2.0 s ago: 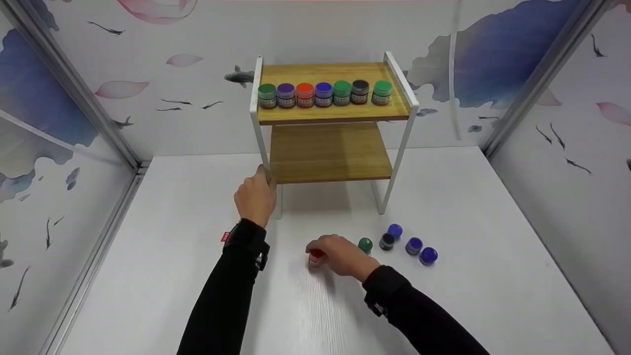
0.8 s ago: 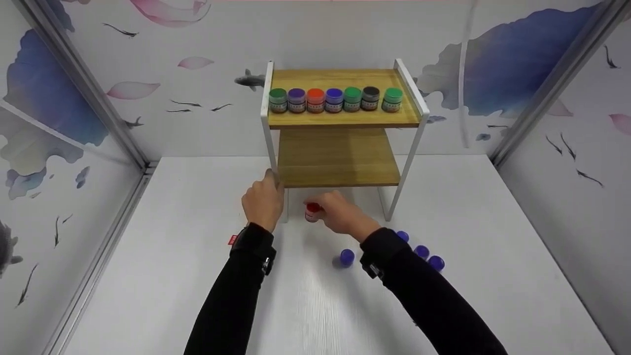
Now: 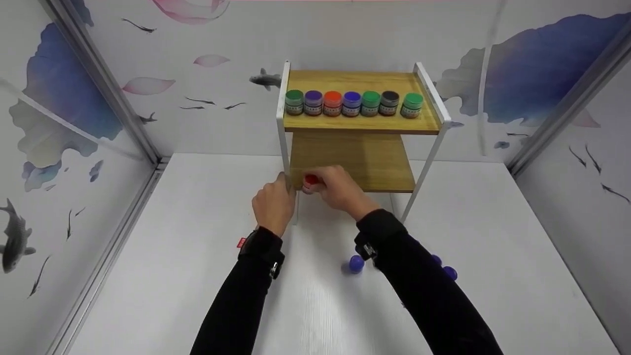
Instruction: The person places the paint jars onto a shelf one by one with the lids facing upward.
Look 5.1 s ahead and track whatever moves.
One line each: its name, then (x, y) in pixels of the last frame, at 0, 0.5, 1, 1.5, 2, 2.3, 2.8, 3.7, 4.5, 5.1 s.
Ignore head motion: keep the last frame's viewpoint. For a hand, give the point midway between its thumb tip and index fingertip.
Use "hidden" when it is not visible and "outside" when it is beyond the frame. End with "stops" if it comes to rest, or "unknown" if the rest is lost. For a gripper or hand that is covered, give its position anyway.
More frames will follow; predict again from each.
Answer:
small red-lidded paint jar: (311, 183) (304, 173) stops
right hand: (312, 184) (305, 174) (302, 173) (301, 170) (321, 166) (329, 180) (339, 220) (351, 265) (351, 268) (352, 260)

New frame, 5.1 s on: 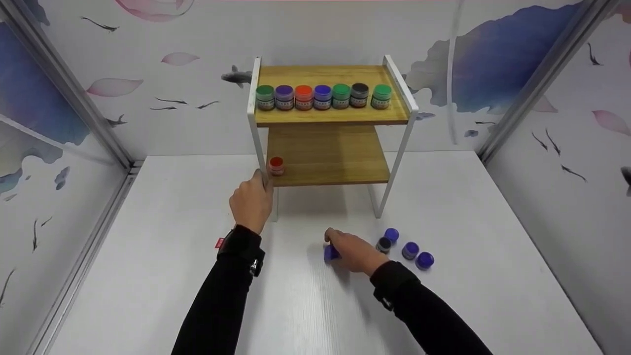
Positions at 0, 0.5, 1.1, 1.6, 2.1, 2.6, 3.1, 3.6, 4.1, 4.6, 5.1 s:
small blue-lidded paint jar: (331, 253) (332, 250) (333, 246) (332, 245) (332, 247) (332, 245) (330, 241) (328, 233) (327, 218) (322, 201) (312, 184)
right hand: (334, 252) (334, 250) (338, 245) (337, 245) (335, 245) (337, 243) (334, 240) (332, 231) (330, 218) (325, 202) (315, 184)

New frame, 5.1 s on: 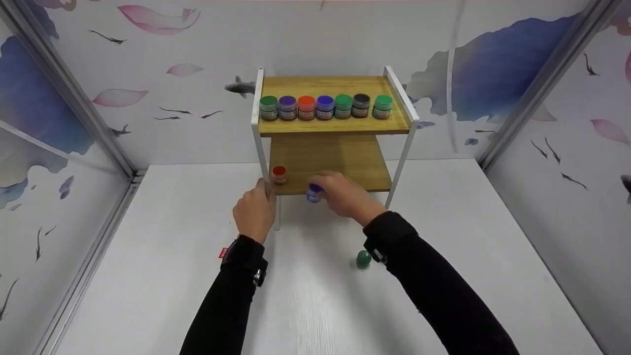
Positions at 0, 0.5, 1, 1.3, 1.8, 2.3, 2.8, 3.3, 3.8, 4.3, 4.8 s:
small blue-lidded paint jar: (314, 192) (306, 180) (298, 176) stops
right hand: (318, 193) (309, 182) (301, 177) (300, 175) (298, 174) (301, 171) (323, 178) (340, 213) (353, 240) (358, 256) (361, 261)

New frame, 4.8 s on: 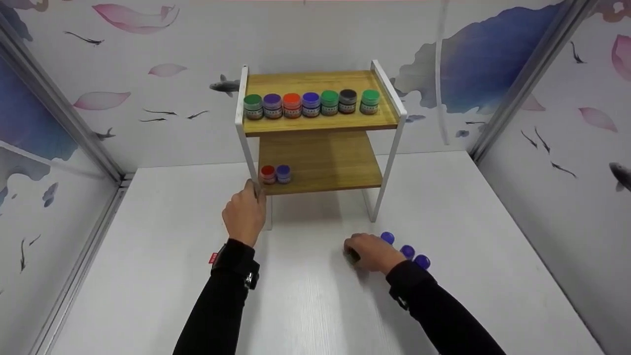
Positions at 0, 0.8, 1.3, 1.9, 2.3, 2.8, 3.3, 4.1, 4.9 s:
small green-lidded paint jar: (352, 255) (347, 253) (347, 251) (347, 247) (347, 246) (347, 246) (347, 246) (347, 242) (345, 224)
right hand: (355, 258) (348, 253) (350, 252) (351, 248) (348, 244) (349, 245) (349, 244) (349, 240) (347, 223)

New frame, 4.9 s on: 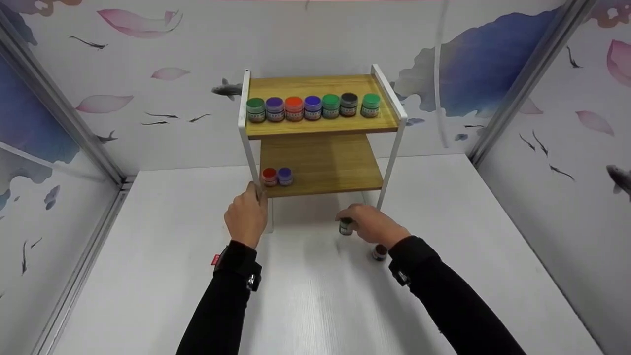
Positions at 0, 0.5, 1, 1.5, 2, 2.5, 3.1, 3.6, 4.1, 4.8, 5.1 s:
small green-lidded paint jar: (346, 226) (342, 215) (341, 200) (326, 191) (313, 179) (301, 176) stops
right hand: (347, 225) (345, 215) (343, 200) (330, 191) (317, 178) (306, 174) (304, 174) (308, 170) (325, 175) (340, 203) (354, 219)

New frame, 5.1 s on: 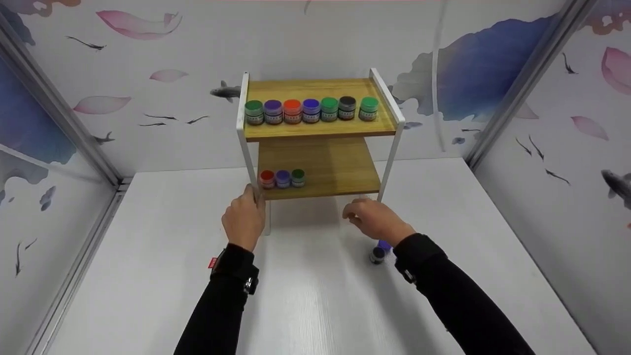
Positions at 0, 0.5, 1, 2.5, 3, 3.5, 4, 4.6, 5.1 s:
small black-lidded paint jar: (377, 255) (377, 255) (376, 255) (374, 256) (374, 257) (371, 254) (366, 246) (355, 235) (343, 221)
right hand: (351, 222) (374, 246) (380, 249) (377, 258) (376, 257) (374, 252) (367, 246) (356, 235) (346, 221)

